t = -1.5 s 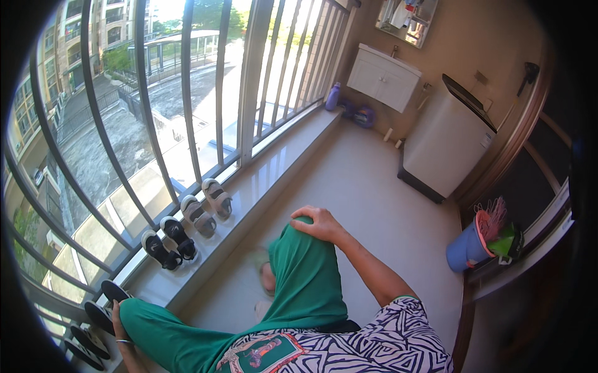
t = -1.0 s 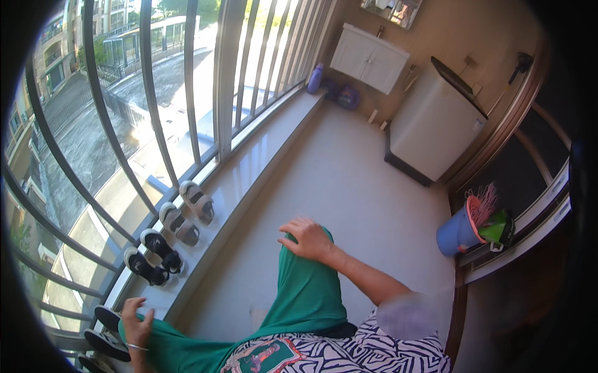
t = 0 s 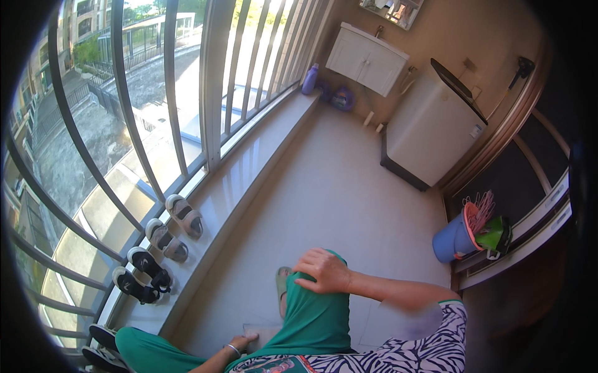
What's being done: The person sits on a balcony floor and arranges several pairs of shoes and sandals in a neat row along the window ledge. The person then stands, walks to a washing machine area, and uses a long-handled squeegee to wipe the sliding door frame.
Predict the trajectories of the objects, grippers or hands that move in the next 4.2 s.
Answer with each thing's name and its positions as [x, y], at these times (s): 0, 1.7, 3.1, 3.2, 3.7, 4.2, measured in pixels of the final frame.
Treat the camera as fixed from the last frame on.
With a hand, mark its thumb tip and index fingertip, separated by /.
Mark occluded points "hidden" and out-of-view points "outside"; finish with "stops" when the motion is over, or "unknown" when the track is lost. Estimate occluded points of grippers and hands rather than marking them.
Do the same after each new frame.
small wooden stool: [263, 335] [254, 344] stops
left hand: [257, 335]/[252, 340] [144, 364]/[143, 354] unknown
right hand: [300, 279]/[299, 270] [411, 362]/[416, 361] [426, 299]/[417, 301] [426, 286]/[418, 286] [443, 304]/[443, 310] [447, 277]/[442, 280]

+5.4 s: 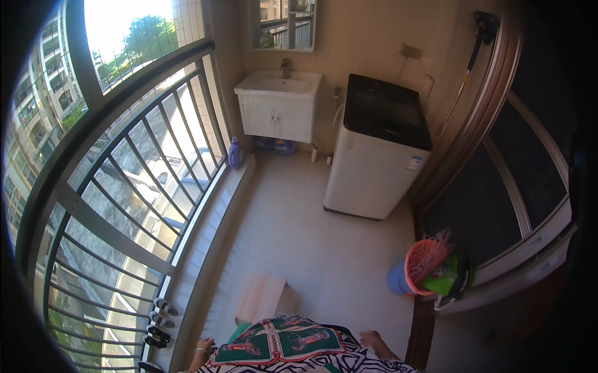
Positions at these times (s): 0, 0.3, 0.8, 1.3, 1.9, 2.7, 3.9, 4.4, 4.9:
left hand: [213, 339]/[214, 338] [218, 321]/[217, 321] [216, 246]/[217, 247] [235, 273]/[235, 275] [257, 263]/[257, 266] [234, 186]/[237, 187] [235, 208]/[237, 211] [243, 202]/[245, 206] [233, 186]/[232, 190]
right hand: [359, 334]/[359, 337] [362, 310]/[362, 312] [341, 278]/[341, 281] [352, 155]/[355, 146] [348, 130]/[350, 122] [358, 124]/[359, 124] [361, 127]/[363, 126] [359, 130]/[363, 130] [294, 164]/[297, 165]

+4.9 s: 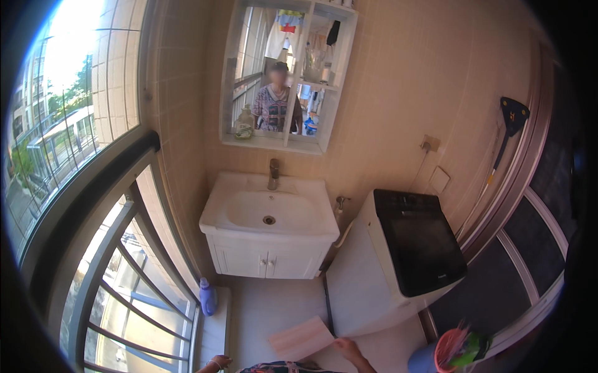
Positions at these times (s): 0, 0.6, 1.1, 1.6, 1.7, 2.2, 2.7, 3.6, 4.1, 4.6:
left hand: [232, 359]/[231, 361] [282, 372]/[284, 372] outside outside outside [396, 366]/[394, 364] outside unknown
right hand: [332, 344]/[334, 341] outside outside outside outside outside outside unknown

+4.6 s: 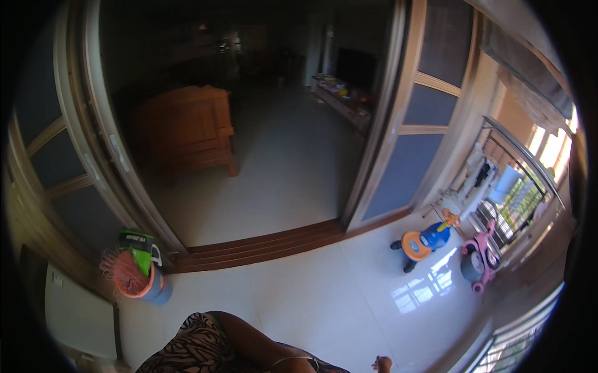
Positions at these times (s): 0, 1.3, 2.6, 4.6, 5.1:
long-handled mop with blue triangular head: [20, 219] [20, 219] [20, 219] [16, 202] hidden
left hand: outside [199, 299]/[222, 250] [92, 320]/[97, 320] unknown
right hand: [375, 356]/[375, 358] [273, 252]/[276, 254] [90, 283]/[93, 285] [31, 232]/[34, 235] [21, 220]/[23, 225]

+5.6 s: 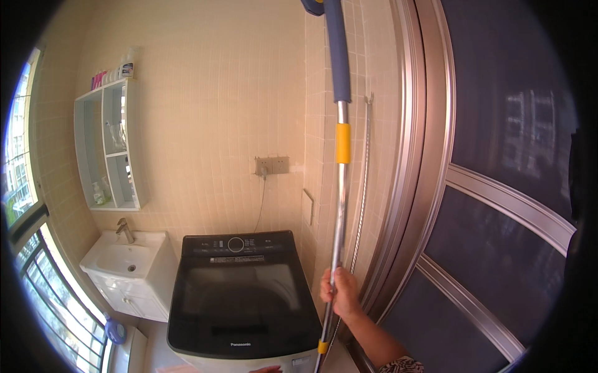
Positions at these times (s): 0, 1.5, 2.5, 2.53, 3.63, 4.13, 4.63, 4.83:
long-handled mop with blue triangular head: [343, 163] [263, 213] [303, 233] [305, 235] [294, 144] [285, 104] [335, 61] [342, 66]
thin metal clothes pole with forked tip: [361, 219] [417, 243] [451, 196] stops
right hand: [337, 269]/[324, 278] [391, 282]/[388, 287] [295, 325]/[286, 312] [289, 323]/[277, 312] [309, 120]/[301, 128] [278, 122]/[303, 108] [325, 55]/[333, 54] [333, 61]/[342, 57]

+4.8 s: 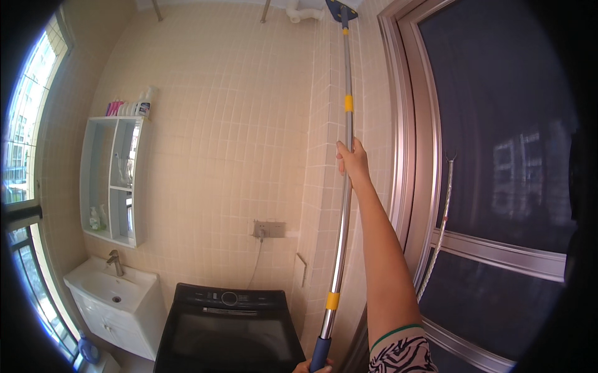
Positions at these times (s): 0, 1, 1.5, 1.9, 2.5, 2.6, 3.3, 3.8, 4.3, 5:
long-handled mop with blue triangular head: [349, 157] [389, 148] [369, 194] [376, 159] [323, 263] [310, 296] outside [300, 310] [292, 355] outside
left hand: [331, 369]/[333, 364] [386, 361]/[387, 353] outside [366, 356]/[362, 358] outside outside unknown
right hand: [339, 145]/[346, 141] [390, 216]/[390, 211] [360, 275]/[364, 266] [360, 200]/[369, 190] [314, 268]/[331, 255] [299, 307]/[317, 292] outside [289, 324]/[301, 312] [285, 348]/[297, 343] outside

